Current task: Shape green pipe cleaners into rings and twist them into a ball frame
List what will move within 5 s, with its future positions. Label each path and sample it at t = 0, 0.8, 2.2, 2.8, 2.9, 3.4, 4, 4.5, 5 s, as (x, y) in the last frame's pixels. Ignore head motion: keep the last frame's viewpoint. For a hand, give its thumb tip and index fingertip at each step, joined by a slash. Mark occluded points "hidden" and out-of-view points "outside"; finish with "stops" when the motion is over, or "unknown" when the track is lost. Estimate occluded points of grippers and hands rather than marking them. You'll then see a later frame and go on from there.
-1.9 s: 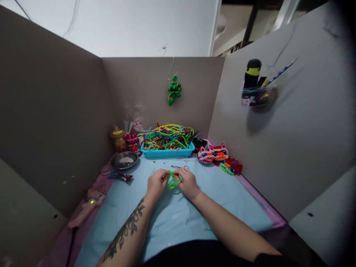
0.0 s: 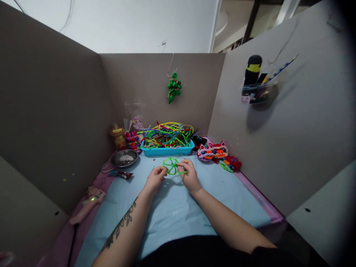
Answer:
green pipe cleaner ball frame: (171, 166) (168, 165) (169, 171) stops
short green pipe cleaner piece: (183, 173) (191, 172) (188, 175) hidden hidden hidden hidden hidden hidden
left hand: (168, 169)/(168, 172) (163, 165)/(164, 164) (165, 169)/(165, 165) (166, 171)/(165, 167) (168, 172)/(167, 167) (170, 175)/(167, 163) (170, 177)/(168, 163) (167, 172)/(165, 163) (167, 174)/(169, 166)
right hand: (179, 168)/(176, 166) (183, 161)/(181, 163) (182, 162)/(183, 165) (176, 172)/(171, 171) (175, 173)/(171, 171) (176, 174)/(172, 174) (179, 174)/(173, 174) (179, 171)/(176, 166) (176, 173)/(172, 174)

